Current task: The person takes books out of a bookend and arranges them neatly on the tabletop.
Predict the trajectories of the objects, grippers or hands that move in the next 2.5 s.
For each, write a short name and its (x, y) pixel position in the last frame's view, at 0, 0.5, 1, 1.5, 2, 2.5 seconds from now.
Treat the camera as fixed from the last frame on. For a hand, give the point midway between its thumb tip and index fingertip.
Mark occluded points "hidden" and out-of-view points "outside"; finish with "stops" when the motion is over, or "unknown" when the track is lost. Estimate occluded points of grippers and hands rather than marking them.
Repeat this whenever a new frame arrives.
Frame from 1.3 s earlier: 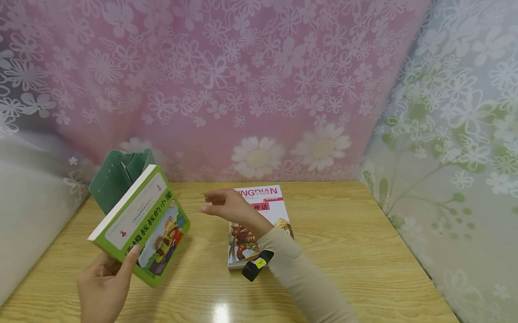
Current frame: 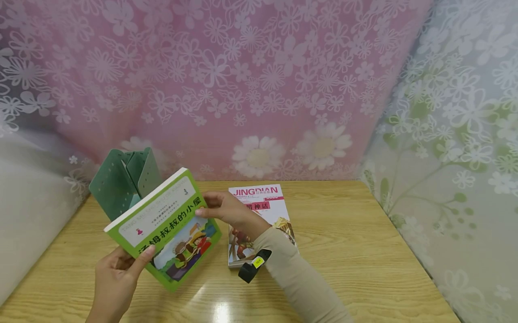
green illustrated book: (167, 231) (169, 230) (173, 228) (207, 211) (246, 206) (262, 214)
left hand: (158, 239) (156, 234) (154, 227) (154, 227) (154, 221) (178, 214)
right hand: (199, 206) (203, 206) (207, 203) (236, 190) (269, 190) (283, 201)

